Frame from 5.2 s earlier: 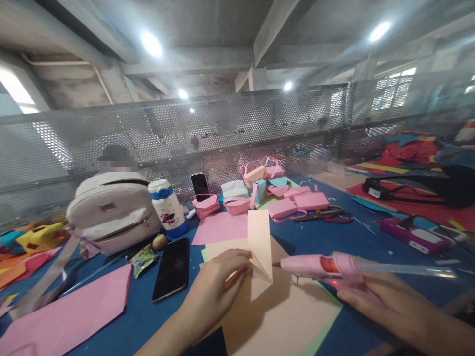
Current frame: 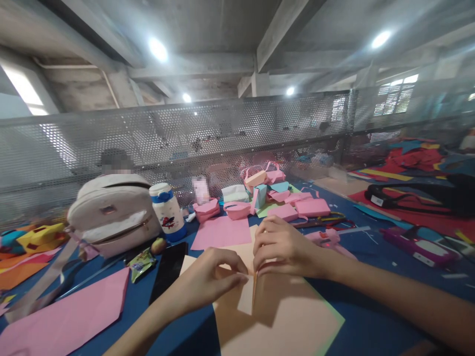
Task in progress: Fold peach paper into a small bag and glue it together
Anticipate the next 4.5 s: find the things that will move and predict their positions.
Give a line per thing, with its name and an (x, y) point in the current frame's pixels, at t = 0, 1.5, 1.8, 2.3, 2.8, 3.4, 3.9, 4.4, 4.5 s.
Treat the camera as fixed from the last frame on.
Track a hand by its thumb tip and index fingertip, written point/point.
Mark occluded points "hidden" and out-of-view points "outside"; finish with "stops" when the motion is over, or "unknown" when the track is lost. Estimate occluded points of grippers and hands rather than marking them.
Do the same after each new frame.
folded peach paper bag: (251, 285) (251, 289) (251, 283) (242, 257) (243, 260) stops
left hand: (244, 276)/(248, 282) (253, 281)/(252, 285) (251, 280)/(254, 283) (240, 265)/(241, 255) (235, 269)/(238, 269) (235, 272)/(239, 278) (237, 275)/(240, 279) (238, 276)/(241, 283) (238, 277)/(241, 283)
right hand: (253, 272)/(255, 271) (252, 276)/(252, 280) (254, 273)/(256, 279) (255, 254)/(258, 258) (252, 261)/(257, 264) (254, 267)/(259, 269) (254, 271)/(258, 273) stops

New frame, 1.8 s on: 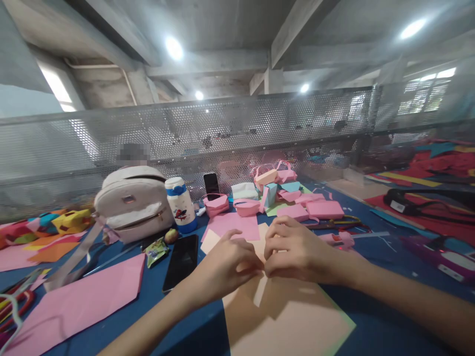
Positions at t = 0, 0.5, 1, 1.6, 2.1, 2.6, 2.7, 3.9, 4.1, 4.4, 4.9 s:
folded peach paper bag: (261, 277) (253, 251) (253, 254) (253, 254) (254, 254) (255, 256) (255, 256) (253, 257) (254, 256) (254, 255) (255, 259)
left hand: (261, 274)/(263, 277) (251, 258)/(252, 248) (245, 262)/(249, 262) (245, 265)/(249, 271) (247, 268)/(250, 272) (248, 269)/(251, 276) (248, 270)/(251, 276) (252, 275)/(257, 278) (252, 275)/(256, 279) (250, 274)/(254, 279) (244, 273)/(250, 278)
right hand: (265, 267)/(266, 273) (266, 249)/(269, 254) (263, 255)/(267, 259) (264, 262)/(269, 264) (264, 266)/(268, 268) (264, 267)/(269, 270) (264, 267)/(269, 270) (264, 272)/(268, 276) (264, 272)/(268, 276) (265, 270)/(269, 274) (266, 267)/(270, 271)

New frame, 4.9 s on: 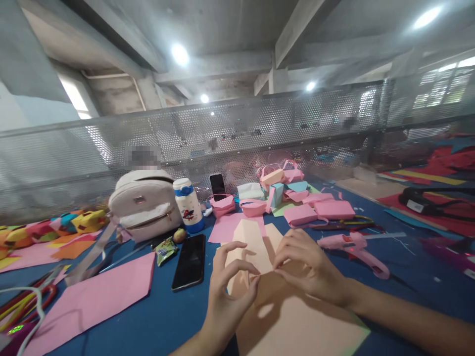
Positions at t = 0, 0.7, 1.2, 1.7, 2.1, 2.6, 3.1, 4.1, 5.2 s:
left hand: (250, 272)/(256, 277) (247, 272)/(253, 274) (246, 273)/(252, 275) (247, 276)/(254, 277) (248, 277)/(255, 279) (249, 276)/(256, 280) (253, 276)/(258, 279) (255, 277)/(261, 286) (250, 277)/(255, 284)

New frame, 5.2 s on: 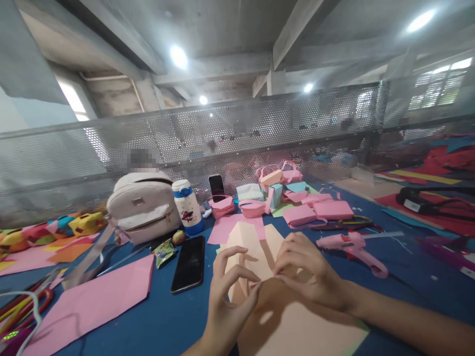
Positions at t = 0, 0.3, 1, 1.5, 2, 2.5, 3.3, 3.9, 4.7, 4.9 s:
left hand: (251, 278)/(256, 285) (249, 279)/(255, 285) (254, 278)/(248, 271) (253, 277)/(252, 280) (251, 277)/(253, 282) (253, 278)/(255, 279) (251, 279)/(257, 287) stops
right hand: (275, 272)/(277, 277) (275, 272)/(278, 276) (276, 268)/(278, 273) (276, 269)/(278, 274) (274, 270)/(277, 275) (274, 272)/(276, 275) (272, 278)/(274, 281) stops

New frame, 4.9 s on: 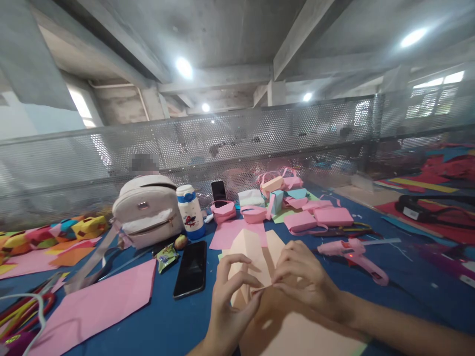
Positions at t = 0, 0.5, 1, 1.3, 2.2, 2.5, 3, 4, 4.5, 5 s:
left hand: (253, 284)/(260, 290) (253, 284)/(261, 291) (253, 284)/(260, 292) (253, 285)/(260, 291) (253, 285)/(260, 292) (253, 285)/(261, 291) (254, 288)/(264, 295) (247, 279)/(256, 286) (247, 278)/(256, 285) (246, 276)/(254, 282)
right hand: (273, 283)/(275, 285) (273, 284)/(275, 287) (274, 286)/(273, 287) (275, 285)/(274, 287) (274, 285)/(273, 284) (273, 283)/(274, 285) (278, 281)/(278, 286) (280, 286)/(281, 285) (281, 286)/(278, 290) (280, 291)/(280, 295)

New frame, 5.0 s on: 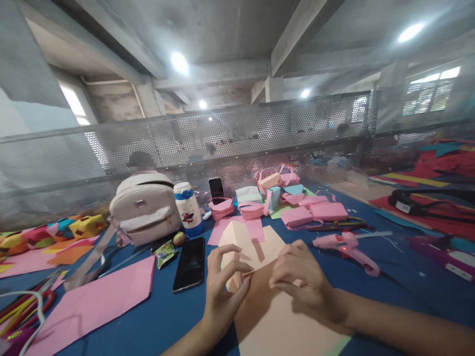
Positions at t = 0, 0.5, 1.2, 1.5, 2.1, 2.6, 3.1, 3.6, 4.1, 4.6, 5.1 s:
folded peach paper bag: (253, 256) (241, 256) stops
left hand: (242, 269)/(250, 275) (246, 270)/(242, 257) (243, 269)/(239, 255) (242, 267)/(241, 258) (243, 268)/(243, 270) (247, 269)/(245, 271) (248, 271)/(246, 269) (247, 269)/(245, 266) (246, 270)/(244, 267) (248, 269)/(243, 261) (246, 270)/(243, 262)
right hand: (274, 281)/(274, 285) (245, 267)/(248, 267) (242, 267)/(241, 267) (241, 265)/(241, 267) (246, 267)/(246, 270) (247, 267)/(249, 271) (250, 262)/(251, 265) (243, 273)/(241, 271) (243, 271)/(244, 272) (245, 267)/(245, 269) (243, 272)/(243, 274)

